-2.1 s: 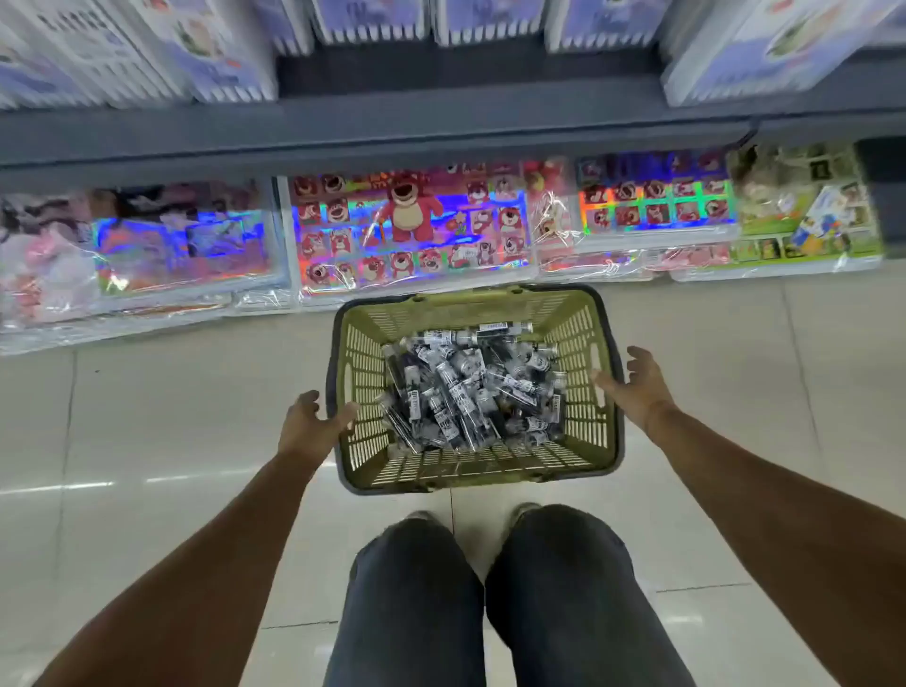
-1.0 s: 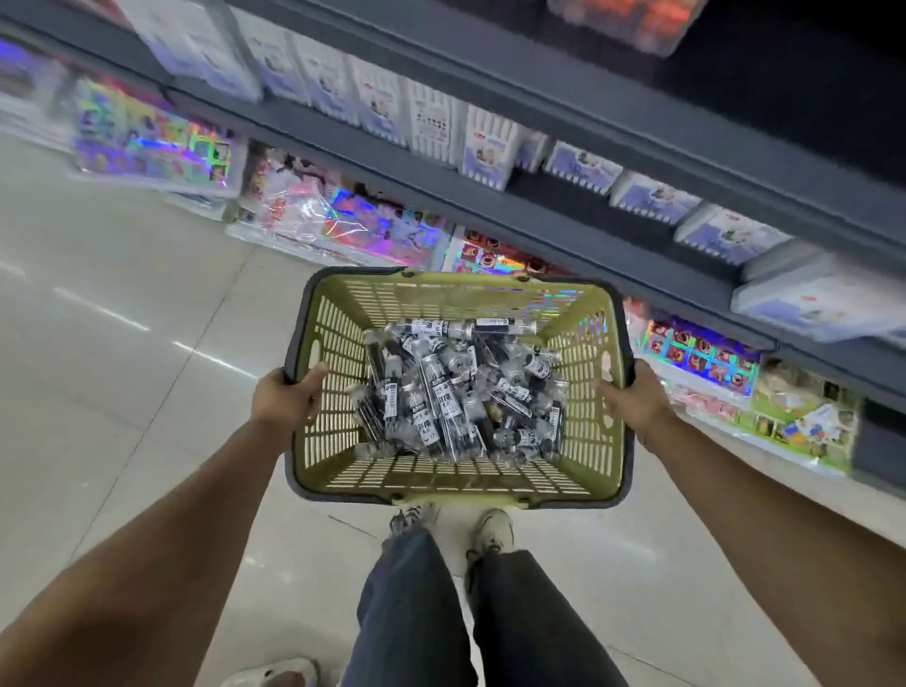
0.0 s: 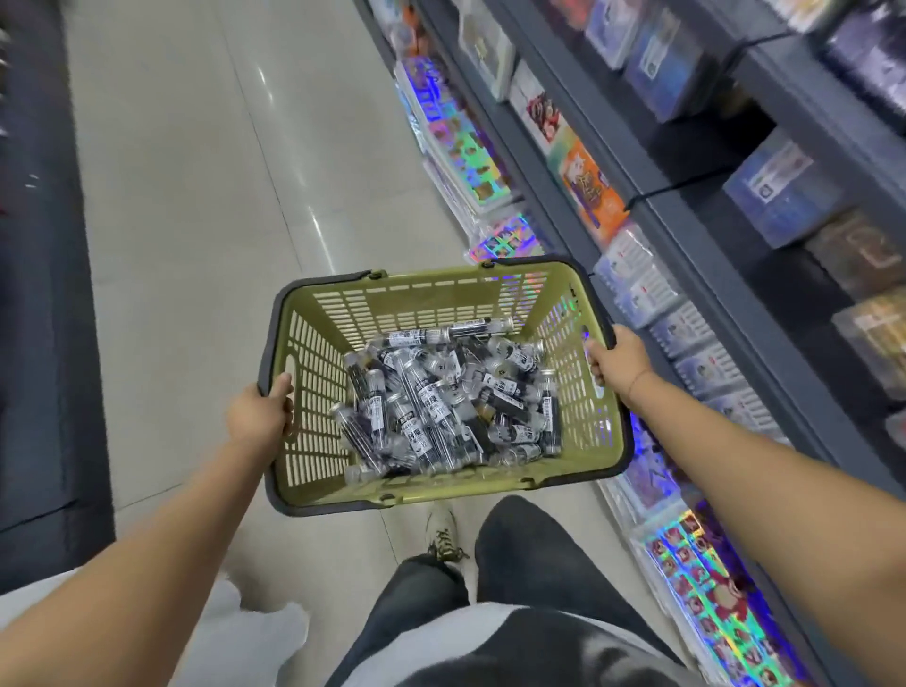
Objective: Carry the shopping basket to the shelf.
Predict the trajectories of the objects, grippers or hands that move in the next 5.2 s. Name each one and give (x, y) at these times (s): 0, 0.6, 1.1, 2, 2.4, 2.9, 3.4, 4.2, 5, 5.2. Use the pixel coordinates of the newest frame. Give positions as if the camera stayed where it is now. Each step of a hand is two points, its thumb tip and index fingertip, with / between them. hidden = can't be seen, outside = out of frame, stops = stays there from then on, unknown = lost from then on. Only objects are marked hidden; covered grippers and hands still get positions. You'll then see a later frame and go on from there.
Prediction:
green shopping basket: (447, 385) (359, 146) (281, 7) outside outside outside outside outside outside outside
left hand: (283, 373)/(286, 399) (224, 157)/(234, 185) (160, 13)/(171, 31) outside outside outside outside outside outside outside
right hand: (589, 342)/(596, 345) (466, 103)/(465, 93) outside outside outside outside outside outside outside outside

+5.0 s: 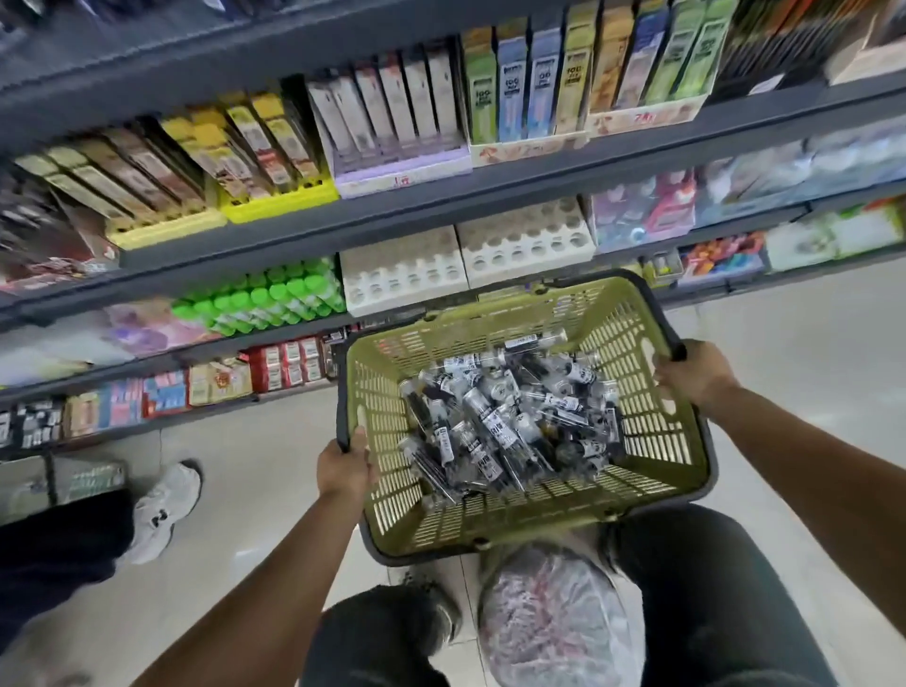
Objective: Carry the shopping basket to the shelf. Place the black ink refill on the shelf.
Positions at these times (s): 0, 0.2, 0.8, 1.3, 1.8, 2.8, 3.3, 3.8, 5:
green shopping basket: (524, 415) (519, 413) (509, 385) (511, 372) (522, 364) stops
left hand: (359, 428)/(365, 444) (379, 423)/(385, 441) (403, 405)/(409, 421) (400, 403)/(406, 416) (401, 406)/(410, 418) (455, 386)/(460, 381) (448, 394)/(427, 388) (482, 403)/(468, 387) (462, 398)/(460, 390)
right hand: (657, 361)/(656, 366) (629, 367)/(627, 372) (593, 349)/(599, 361) (532, 356)/(546, 340) (469, 420)/(477, 369) (463, 398)/(461, 404) (475, 387)/(471, 381) (467, 383)/(459, 380) (459, 399)/(462, 387)

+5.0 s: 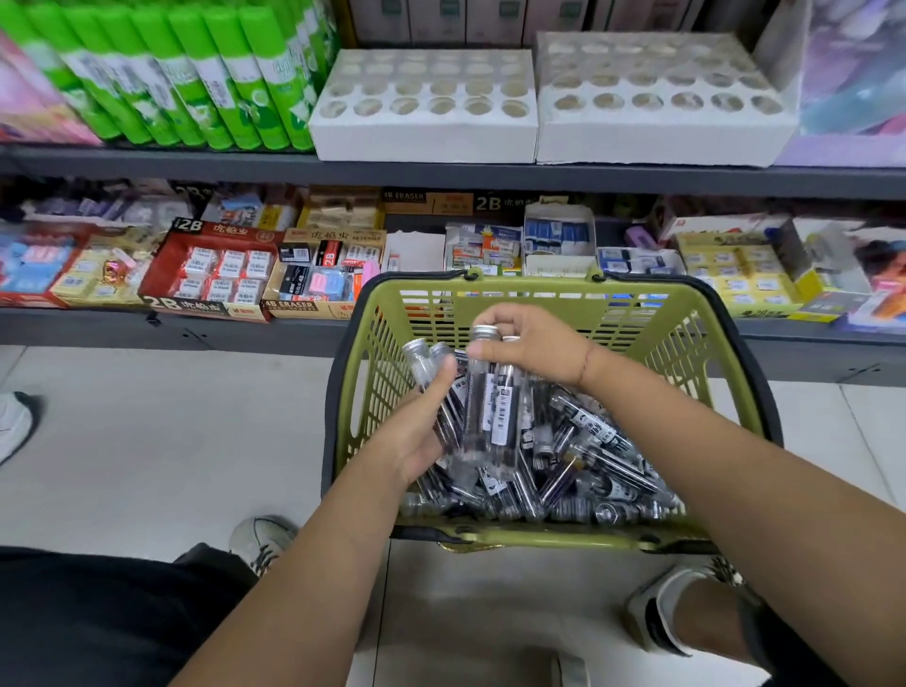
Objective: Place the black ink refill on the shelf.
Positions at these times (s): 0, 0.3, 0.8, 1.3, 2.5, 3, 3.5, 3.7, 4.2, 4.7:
black ink refill tube: (503, 407) (472, 335) (411, 17) outside (338, 9) outside stops
black ink refill tube: (477, 397) (451, 322) (290, 153) (305, 148) (319, 127) (334, 123) outside outside outside (371, 0)
black ink refill tube: (453, 392) (423, 317) (266, 163) (281, 146) (292, 127) (298, 118) (336, 141) stops
black ink refill tube: (430, 390) (374, 322) (248, 170) (269, 166) (284, 147) (300, 142) (313, 162) stops
left hand: (467, 350)/(464, 369) (496, 315)/(467, 290) (307, 126)/(313, 144) (313, 116)/(320, 132) (323, 84)/(336, 115) (330, 60)/(349, 99) (350, 121)/(349, 127) (347, 120)/(348, 128) (346, 114)/(345, 121) (345, 111)/(343, 117)
right hand: (462, 355)/(470, 347) (428, 264)/(448, 246) outside outside outside (286, 67)/(307, 78) outside outside outside outside

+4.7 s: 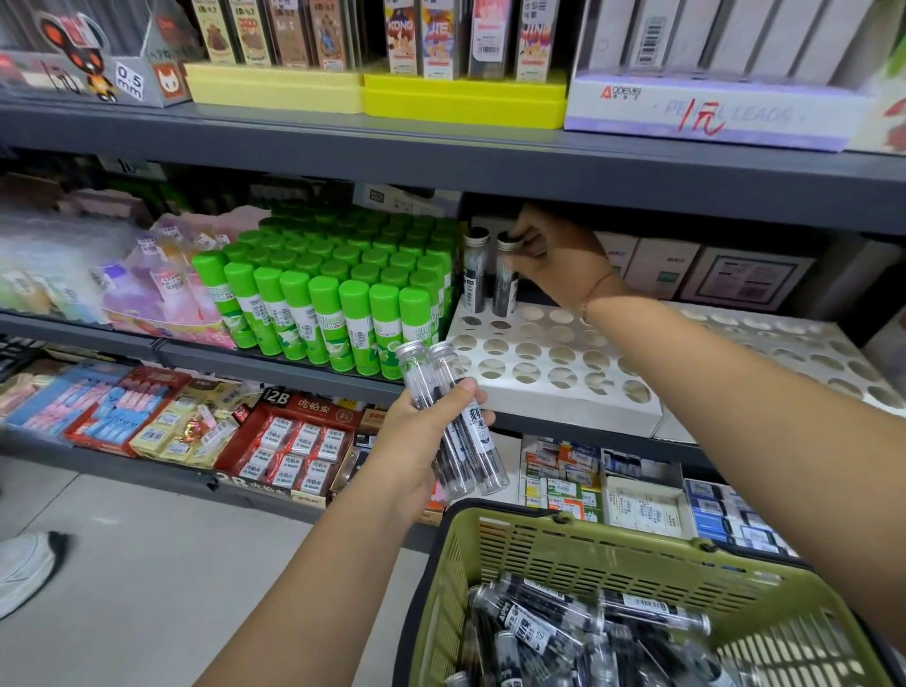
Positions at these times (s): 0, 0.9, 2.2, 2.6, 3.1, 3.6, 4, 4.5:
black ink refill tube: (469, 418) (568, 269) (539, 279) (535, 272) stops
black ink refill tube: (435, 419) (446, 409) (456, 408) (479, 397) (597, 276) (573, 266) (567, 281) (561, 273)
left hand: (478, 383)/(472, 382) (454, 360)/(466, 377) (454, 370)/(476, 377) (490, 367)/(504, 372) (524, 418)/(502, 364) (530, 418)/(502, 363) (530, 419)/(501, 365) (509, 508)/(484, 449)
right hand: (506, 259)/(511, 242) (575, 234)/(585, 220) (541, 255)/(545, 237) (495, 309)/(486, 307) (602, 232)/(620, 223) (561, 230)/(574, 223) (560, 263)/(565, 240) (634, 381)/(632, 359)

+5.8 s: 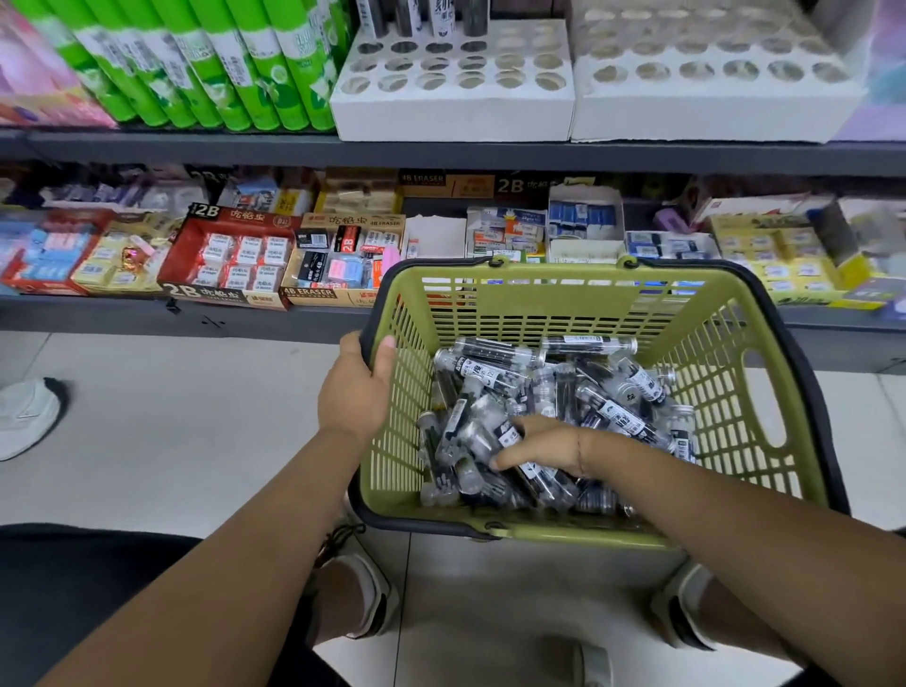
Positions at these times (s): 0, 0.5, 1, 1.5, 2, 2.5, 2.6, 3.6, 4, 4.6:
black ink refill tube: hidden (503, 257) outside outside outside outside stops
black ink refill tube: hidden (480, 274) (388, 139) (401, 113) (398, 113) (419, 91) (424, 97) outside outside outside
black ink refill tube: hidden (450, 277) (355, 152) (376, 128) (371, 130) (388, 113) (393, 118) (383, 139) (381, 129) outside
left hand: (387, 337)/(372, 342) (487, 235)/(510, 253) (407, 123)/(408, 115) (414, 83)/(408, 82) (409, 85)/(407, 81) (434, 57)/(435, 61) (438, 62)/(437, 65) (412, 92)/(398, 71) (408, 78)/(400, 65) (371, 103)/(354, 77)
right hand: (483, 460)/(499, 420) (480, 209)/(467, 233) outside outside outside outside (414, 24)/outside outside outside outside

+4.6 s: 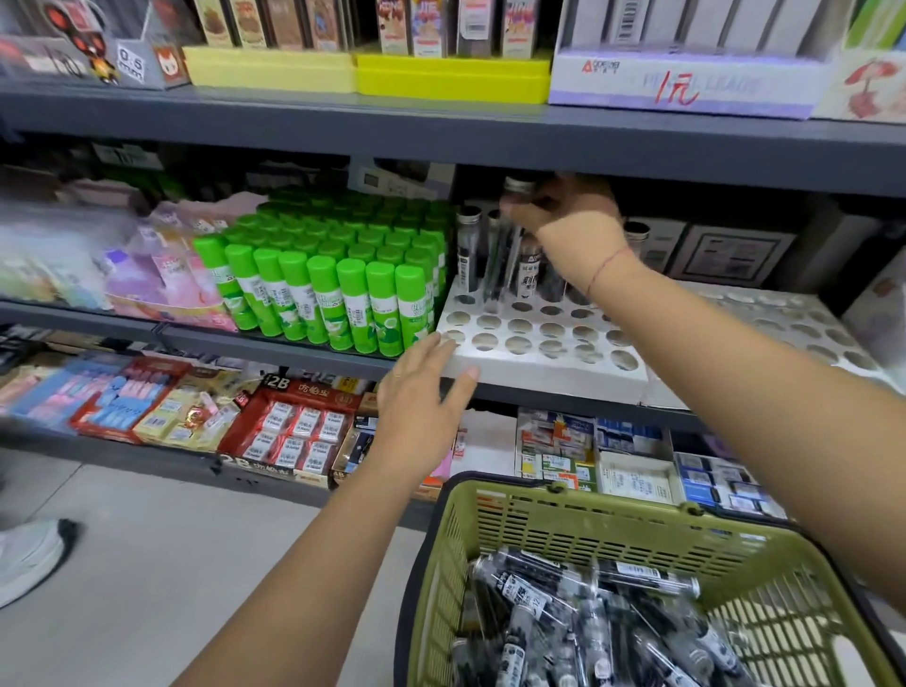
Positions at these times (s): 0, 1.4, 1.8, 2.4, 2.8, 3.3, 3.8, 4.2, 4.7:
black ink refill tube: (505, 244) (466, 268) (460, 262) stops
black ink refill tube: hidden hidden (509, 677) (509, 677) (500, 685) outside (571, 528) (548, 405) (503, 255)
bunch of black ink refill tubes: hidden hidden outside outside outside (462, 681) (513, 517) (478, 449) (436, 391)
left hand: (471, 364)/(455, 332) (476, 377)/(455, 335) (470, 526)/(436, 477) (443, 567)/(426, 545) (442, 566)/(427, 549) (445, 563)/(430, 548) (527, 471)/(563, 486) (497, 402)/(523, 435) (465, 378)/(469, 375)
right hand: (493, 205)/(515, 189) (463, 241)/(463, 226) (554, 543)/(556, 543) (472, 655)/(508, 662) outside/(501, 657) outside/(456, 652) (522, 508)/(502, 490) (526, 358)/(518, 360) (497, 241)/(517, 176)

